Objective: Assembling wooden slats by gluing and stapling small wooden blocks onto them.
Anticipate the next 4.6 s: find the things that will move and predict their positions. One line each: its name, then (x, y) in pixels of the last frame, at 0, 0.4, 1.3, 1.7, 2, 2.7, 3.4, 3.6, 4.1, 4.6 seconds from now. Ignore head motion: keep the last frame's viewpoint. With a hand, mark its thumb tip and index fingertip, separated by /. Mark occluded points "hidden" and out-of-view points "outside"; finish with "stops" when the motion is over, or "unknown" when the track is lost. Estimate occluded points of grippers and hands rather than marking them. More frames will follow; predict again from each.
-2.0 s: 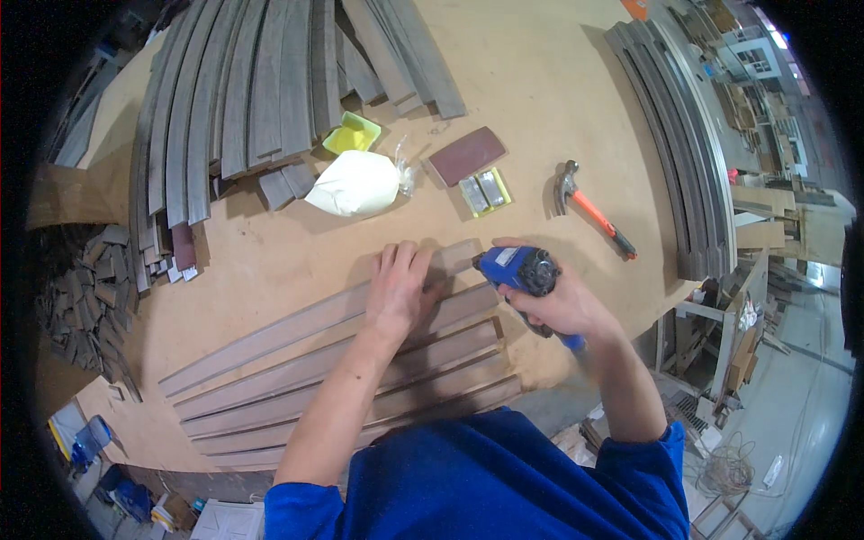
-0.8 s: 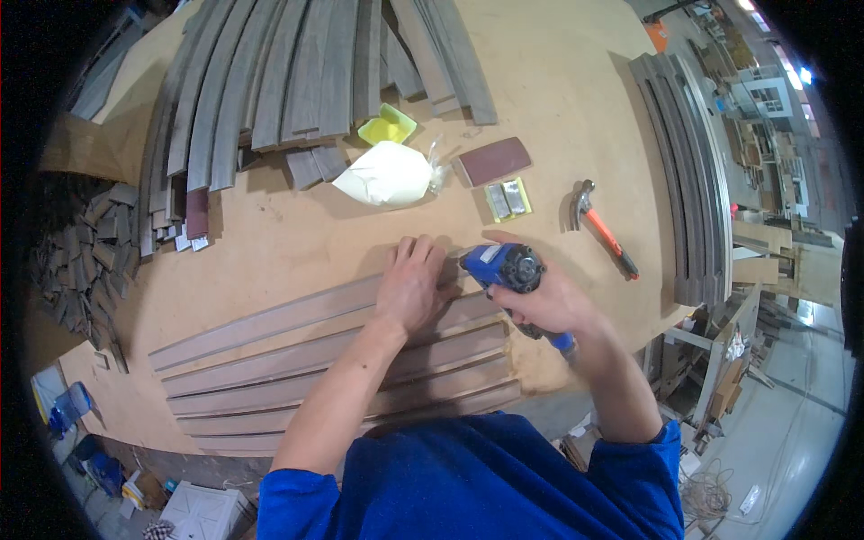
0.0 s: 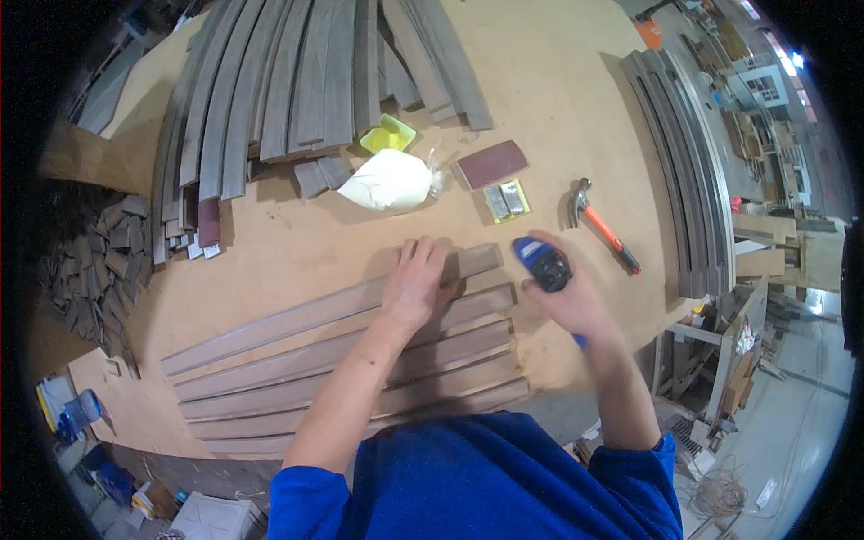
blue pneumatic staple gun: (545, 270) (568, 263) (562, 273) (562, 273) (567, 273) (576, 277) (576, 277) (576, 277) (576, 277) (567, 273)
long wooden slat: (327, 309) (311, 287) (291, 278) stops
long wooden slat: (331, 352) (331, 352) (321, 338) (316, 344) (332, 340) (335, 335) (333, 327) (332, 326) (335, 330) (336, 337)
left hand: (448, 287)/(446, 253) (402, 274)/(400, 240) (447, 321)/(444, 292) (445, 321)/(442, 294) (451, 324)/(449, 294) (471, 315)/(473, 284) (463, 309)/(466, 280) (463, 308)/(468, 279) (464, 310)/(469, 279) (472, 313)/(474, 284)
right hand: (527, 284)/(535, 230) (543, 294)/(554, 261) (494, 319)/(496, 300) (526, 307)/(534, 283) (540, 291)/(562, 240) (526, 306)/(536, 279) (493, 311)/(496, 303) (494, 310)/(497, 303) (516, 301)/(515, 296) (563, 286)/(581, 234)

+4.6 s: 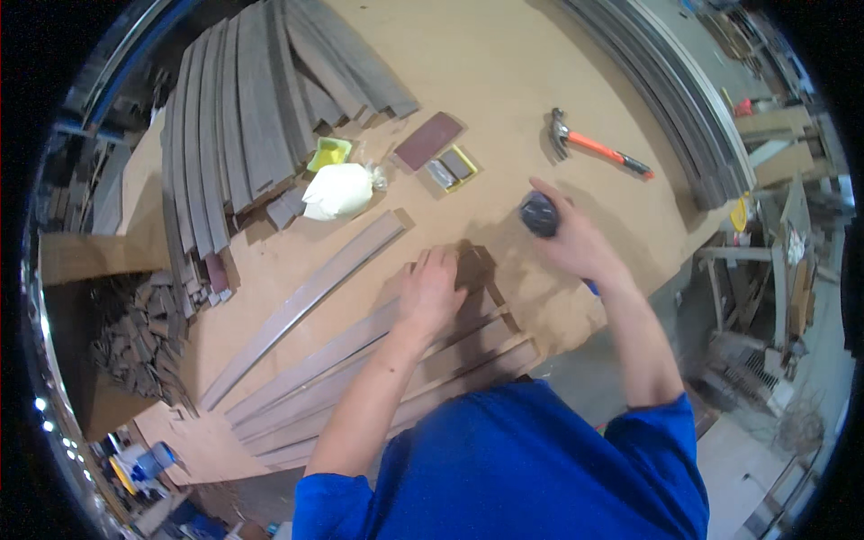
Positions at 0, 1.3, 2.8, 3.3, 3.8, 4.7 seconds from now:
blue pneumatic staple gun: (544, 220) (520, 259) (495, 274) (501, 287) (528, 250) (570, 228)
long wooden slat: (351, 340) (355, 340) (350, 345) (351, 344) (351, 341) (327, 321)
left hand: (461, 287)/(453, 258) (468, 289)/(461, 264) (453, 300)/(441, 271) (452, 298)/(439, 270) (444, 300)/(435, 268) (279, 383)/(265, 360)
right hand: (543, 235)/(543, 175) (508, 284)/(494, 238) (476, 303)/(468, 257) (484, 316)/(474, 268) (505, 276)/(509, 222) (468, 262)/(465, 241)

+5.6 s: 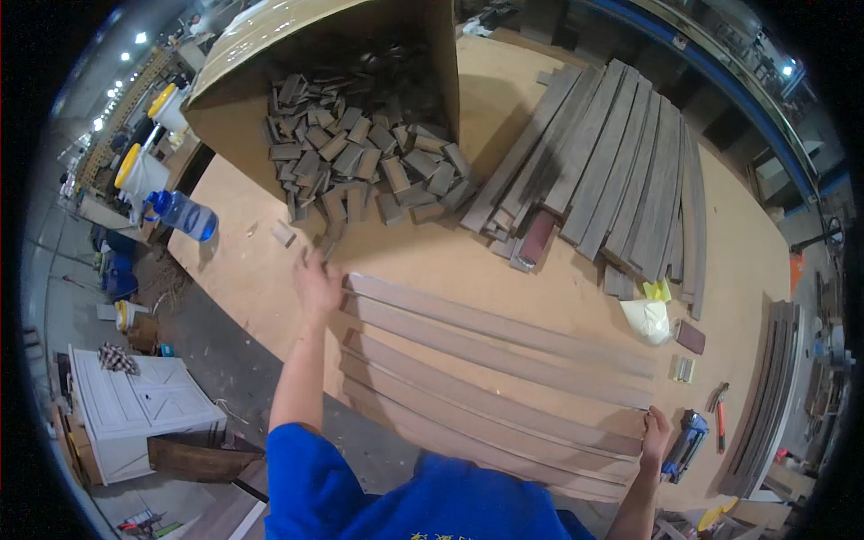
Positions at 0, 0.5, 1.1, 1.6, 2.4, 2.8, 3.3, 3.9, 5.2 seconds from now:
long wooden slat: (513, 333) (528, 346) (513, 360) (508, 354) stops
long wooden slat: (499, 360) (511, 378) (497, 385) stops
left hand: (331, 267)/(317, 248) (395, 301)/(393, 272) (383, 298)/(378, 282) (483, 369)/(492, 351) (583, 446)/(593, 437) (508, 381)/(510, 365) (426, 213)/(420, 178) (427, 197)/(427, 172) (527, 306)/(536, 295)
right hand: (650, 413)/(649, 406) (585, 362)/(596, 344) (555, 370)/(572, 361) (610, 445)/(624, 436) (617, 486)/(623, 475) (635, 477)/(641, 467) (576, 436)/(578, 424) (545, 391)/(547, 376) (562, 329)/(571, 311)

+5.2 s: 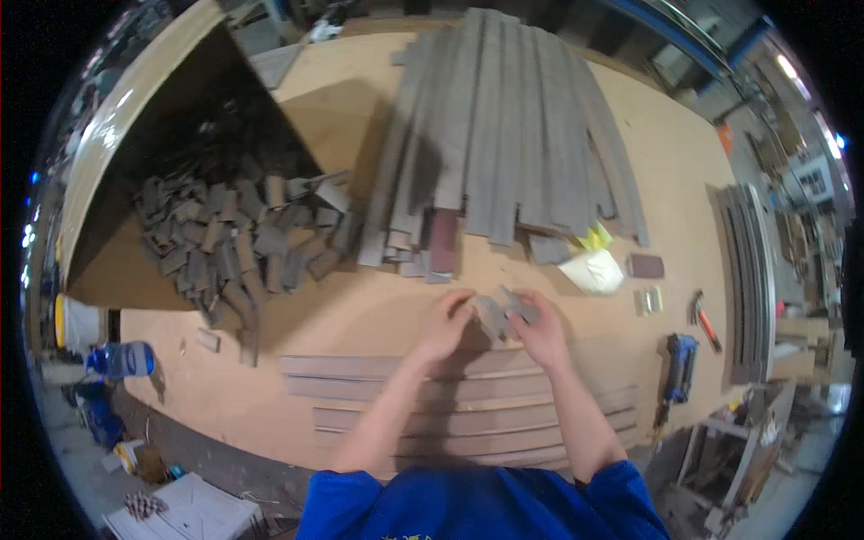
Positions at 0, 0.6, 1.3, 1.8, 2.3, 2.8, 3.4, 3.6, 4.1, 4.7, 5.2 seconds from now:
small wooden block: (486, 313) (436, 303) (449, 303) (439, 304) stops
small wooden block: (520, 306) (513, 321) (554, 302) (530, 326) (524, 327) (520, 327) (516, 328) (563, 310) stops
small wooden block: hidden hidden hidden hidden hidden hidden hidden hidden (326, 256) (393, 310) (451, 337)
left hand: (470, 311)/(474, 295) (430, 311)/(430, 286) (437, 319)/(450, 289) (506, 318)/(515, 323) (499, 327)/(503, 325) (494, 325)/(501, 323) (491, 330)/(494, 324) (442, 318)/(442, 307) (344, 268)/(329, 245) (389, 312)/(391, 312) (442, 347)/(437, 334)
right hand: (513, 319)/(516, 296) (528, 333)/(532, 319) (564, 319)/(559, 296) (527, 343)/(532, 308) (523, 347)/(526, 310) (522, 347)/(524, 309) (521, 345)/(519, 311) (562, 330)/(564, 300) (540, 338)/(544, 313) (494, 353)/(496, 330) (471, 339)/(463, 322)

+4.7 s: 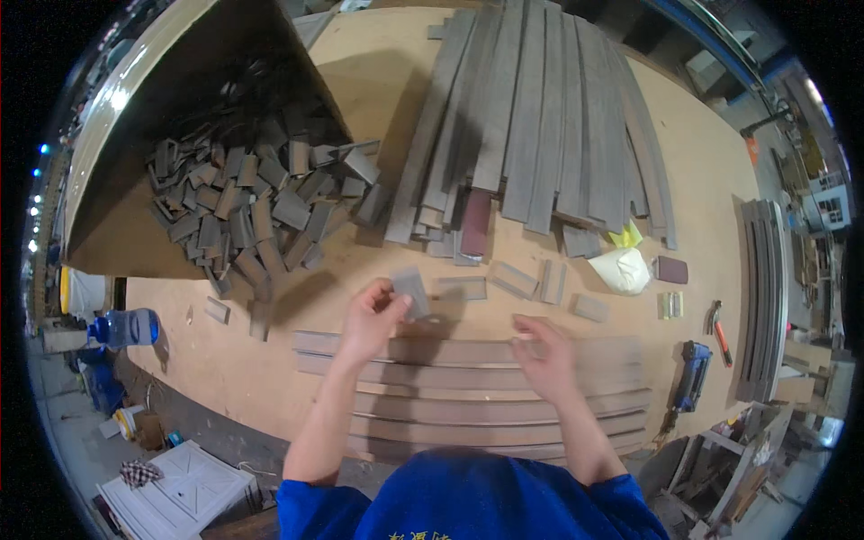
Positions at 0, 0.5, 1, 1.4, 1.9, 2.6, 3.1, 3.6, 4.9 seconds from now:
small wooden block: (410, 293) (472, 325) (482, 344) (415, 290) (396, 277) stops
small wooden block: hidden hidden hidden hidden (287, 251) (477, 331) (504, 366) (497, 377) (514, 321)
left hand: (406, 295)/(407, 295) (460, 335)/(456, 321) (476, 352)/(472, 338) (404, 292)/(403, 281) (317, 254)/(299, 230) (466, 337)/(482, 328) (489, 349)/(492, 355) (492, 357)/(486, 367) (327, 228)/(311, 213)
right hand: (513, 344)/(517, 320) (491, 328)/(482, 310) (495, 319)/(489, 333) (519, 325)/(509, 320) (520, 344)/(514, 333) (476, 341)/(476, 309) (492, 374)/(491, 383) (481, 389)/(487, 391) (524, 351)/(526, 332)

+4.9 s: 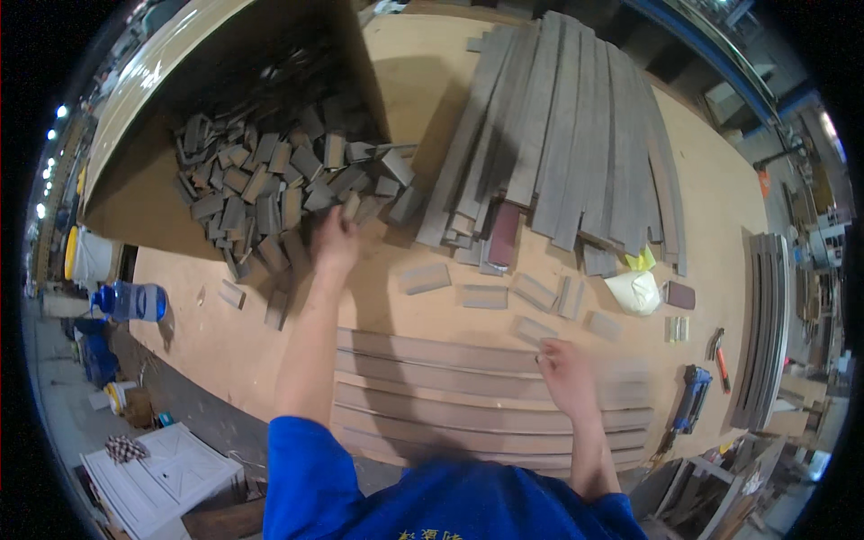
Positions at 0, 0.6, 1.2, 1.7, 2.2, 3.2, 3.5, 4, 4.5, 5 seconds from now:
long wooden slat: (479, 358) (479, 358) (479, 358) (493, 355) (495, 349) (485, 353) stops
long wooden slat: (475, 383) (475, 383) (475, 383) (490, 383) (492, 375) (481, 378) stops
small wooden block: (348, 209) (495, 370) (485, 319) stops
small wooden block: hidden hidden hidden hidden hidden (367, 211) (442, 313) (503, 384) (502, 372) (613, 341)
left hand: (360, 221)/(345, 205) (481, 373)/(486, 364) (474, 326)/(477, 310) (453, 355)/(450, 330) (419, 399)/(407, 359) (372, 226)/(358, 199) (442, 327)/(432, 292) (495, 405)/(499, 367) (493, 388)/(492, 353) (505, 396)/(509, 350)
right hand: (542, 361)/(544, 342) (514, 366)/(504, 365) (537, 341)/(542, 320) (564, 356)/(571, 351) (625, 384)/(643, 374) (550, 399)/(562, 376) (535, 371)/(534, 353) (518, 377)/(506, 384) (512, 395)/(503, 371) (615, 347)/(622, 338)

